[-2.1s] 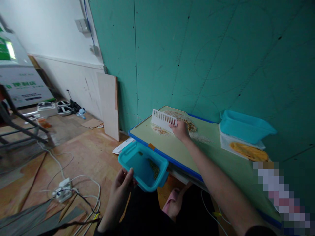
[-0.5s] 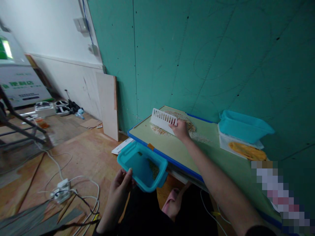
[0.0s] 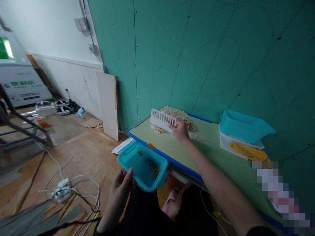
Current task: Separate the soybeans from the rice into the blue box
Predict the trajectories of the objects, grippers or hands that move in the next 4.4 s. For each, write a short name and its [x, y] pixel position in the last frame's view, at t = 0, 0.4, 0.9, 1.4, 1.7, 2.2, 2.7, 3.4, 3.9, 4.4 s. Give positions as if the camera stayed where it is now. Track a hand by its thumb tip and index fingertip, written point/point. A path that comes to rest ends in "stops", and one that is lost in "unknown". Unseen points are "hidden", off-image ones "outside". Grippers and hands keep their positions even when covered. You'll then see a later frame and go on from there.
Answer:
white slotted plastic scraper: [163, 121] [162, 121] [161, 120] [161, 120] [160, 120] [159, 120] [159, 121] [158, 124] [161, 129] [164, 131]
left hand: [134, 170]/[132, 176] [134, 170]/[132, 175] [133, 170]/[132, 176] [133, 170]/[132, 174] [133, 170]/[132, 175] [133, 170]/[132, 175] [132, 170]/[132, 175] [126, 166]/[126, 169] [126, 168]/[125, 174] [132, 171]/[131, 176]
right hand: [169, 125]/[170, 125] [169, 125]/[169, 126] [168, 125]/[168, 124] [167, 125]/[167, 124] [166, 125]/[167, 124] [166, 125]/[165, 124] [165, 126]/[165, 125] [165, 128]/[164, 125] [167, 131]/[167, 129] [171, 133]/[172, 131]

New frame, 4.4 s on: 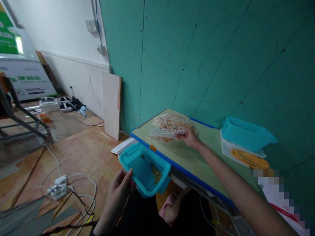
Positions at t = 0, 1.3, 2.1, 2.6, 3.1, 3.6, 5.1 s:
white slotted plastic scraper: [167, 134] [157, 134] [157, 137] [164, 130] [162, 133] [160, 134] [157, 136]
right hand: [173, 136]/[174, 134] [165, 138]/[164, 137] [164, 141]/[163, 141] [170, 136]/[170, 135] [170, 137]/[169, 136] [168, 138]/[167, 137] [165, 141]/[165, 140]

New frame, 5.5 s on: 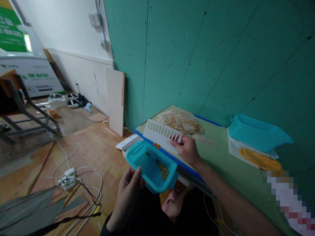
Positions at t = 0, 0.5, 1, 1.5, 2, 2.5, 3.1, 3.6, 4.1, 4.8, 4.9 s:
blue plastic box: [152, 165] [153, 168] [158, 170] [159, 171] stops
white slotted plastic scraper: [162, 136] [174, 127] [171, 129] [165, 133] [169, 131] [176, 126] [175, 127] [173, 129] [171, 131] [169, 133] [169, 133]
left hand: [141, 169]/[141, 174] [143, 170]/[142, 174] [147, 172]/[146, 178] [148, 173]/[147, 178] stops
right hand: [170, 141]/[169, 140] [181, 131]/[181, 129] [179, 134]/[179, 132] [174, 138]/[173, 136] [176, 135]/[176, 132] [183, 130]/[183, 129] [182, 131]/[183, 131] [181, 133]/[180, 131] [179, 135]/[179, 133] stops

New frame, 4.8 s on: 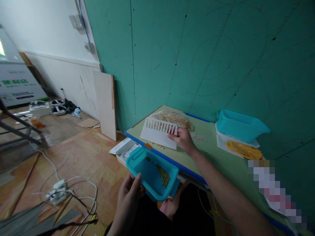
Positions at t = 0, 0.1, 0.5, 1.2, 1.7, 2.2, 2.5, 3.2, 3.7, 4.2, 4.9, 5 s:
white slotted plastic scraper: [159, 133] [159, 133] [159, 134] [159, 134] [159, 135] [158, 135] [158, 136] [165, 128] [156, 136] [168, 124] [166, 126] [166, 126]
right hand: [168, 135]/[167, 134] [168, 136]/[167, 134] [167, 136]/[167, 135] [167, 137]/[167, 135] [167, 137]/[167, 134] [166, 139]/[166, 136] [165, 139]/[166, 137] [172, 133]/[172, 131] [163, 141]/[163, 141] [174, 127]/[175, 125] stops

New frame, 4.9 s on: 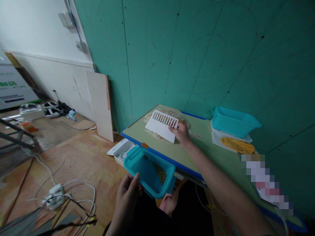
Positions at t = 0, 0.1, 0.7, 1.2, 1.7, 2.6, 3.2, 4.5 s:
white slotted plastic scraper: [162, 125] [162, 125] [159, 127] [158, 128] [156, 130] [153, 133] [152, 134] [137, 139]
right hand: [168, 127]/[169, 126] [168, 127]/[169, 126] [165, 128]/[166, 127] [165, 129]/[166, 127] [163, 131]/[163, 128] [161, 136]/[161, 132] [160, 137]/[160, 133] [155, 150]/[146, 143]

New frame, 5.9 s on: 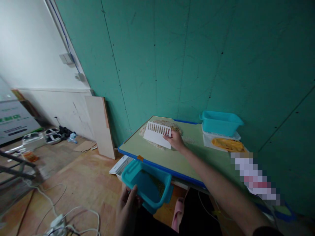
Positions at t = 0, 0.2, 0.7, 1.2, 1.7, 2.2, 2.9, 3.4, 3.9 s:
white slotted plastic scraper: [158, 134] [158, 134] [156, 136] [155, 137] [155, 136] [154, 137] [153, 139] [151, 141] [150, 143]
right hand: [164, 136]/[164, 135] [163, 136]/[163, 135] [161, 138]/[161, 136] [161, 138]/[161, 136] [161, 138]/[161, 136] [160, 139]/[160, 137] [159, 140]/[159, 138] [157, 143]/[157, 141] [156, 148]/[158, 149]

